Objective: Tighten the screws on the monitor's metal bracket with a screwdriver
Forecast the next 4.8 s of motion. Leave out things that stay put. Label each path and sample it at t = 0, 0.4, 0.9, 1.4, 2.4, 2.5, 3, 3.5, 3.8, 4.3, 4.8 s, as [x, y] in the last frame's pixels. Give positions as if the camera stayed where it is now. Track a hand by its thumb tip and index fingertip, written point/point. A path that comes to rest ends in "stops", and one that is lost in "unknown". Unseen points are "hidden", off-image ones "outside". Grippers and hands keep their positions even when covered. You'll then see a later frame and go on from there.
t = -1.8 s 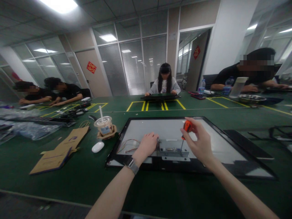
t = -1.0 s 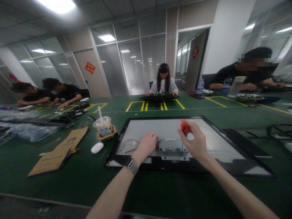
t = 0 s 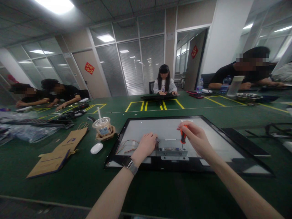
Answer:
right hand: [180, 127]/[178, 127] [180, 128]/[178, 129] [180, 127]/[176, 126] [181, 128]/[175, 125] [180, 129]/[177, 122] [182, 130]/[177, 122] [181, 129]/[177, 123] [185, 126]/[179, 120] [183, 128]/[179, 125] [185, 127]/[179, 125] [186, 127]/[177, 124]

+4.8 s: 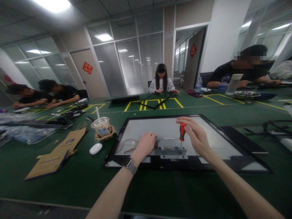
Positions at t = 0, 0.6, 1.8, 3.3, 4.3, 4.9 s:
right hand: [185, 126]/[176, 123] [183, 125]/[180, 126] [186, 127]/[177, 124] [184, 126]/[182, 125] [188, 125]/[181, 126] [183, 127]/[179, 126]

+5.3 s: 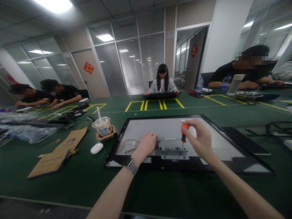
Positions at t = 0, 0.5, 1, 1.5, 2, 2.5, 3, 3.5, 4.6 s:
right hand: [183, 127]/[183, 125] [187, 127]/[183, 125] [187, 128]/[186, 126] [187, 128]/[186, 126] [190, 129]/[191, 129] [191, 128]/[191, 128] [189, 128]/[191, 128] [189, 128]/[192, 130] [186, 124]/[181, 123]

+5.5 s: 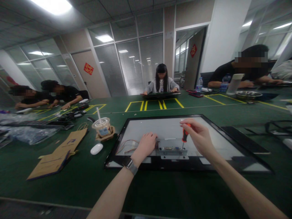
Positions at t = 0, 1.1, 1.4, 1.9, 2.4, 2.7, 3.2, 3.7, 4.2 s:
orange and black screwdriver: [185, 135] [184, 136] [183, 135] [184, 135] [184, 136] [184, 135] [183, 136] [186, 131] [175, 137]
right hand: [183, 125]/[181, 124] [183, 127]/[178, 127] [183, 127]/[179, 124] [185, 125]/[181, 126] [184, 126]/[182, 130] [186, 123]/[181, 126] [183, 126]/[180, 126] [190, 120]/[190, 116] [179, 131]/[179, 126]

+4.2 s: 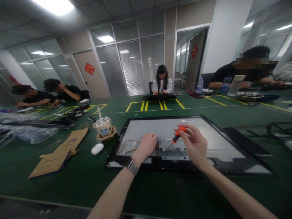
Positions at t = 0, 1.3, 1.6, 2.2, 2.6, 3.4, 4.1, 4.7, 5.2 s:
right hand: [180, 131]/[180, 127] [174, 134]/[170, 129] [175, 132]/[170, 128] [174, 133]/[171, 126] [175, 132]/[172, 127] [175, 132]/[171, 132] [174, 133]/[170, 129] [175, 133]/[170, 125] [179, 131]/[171, 125]

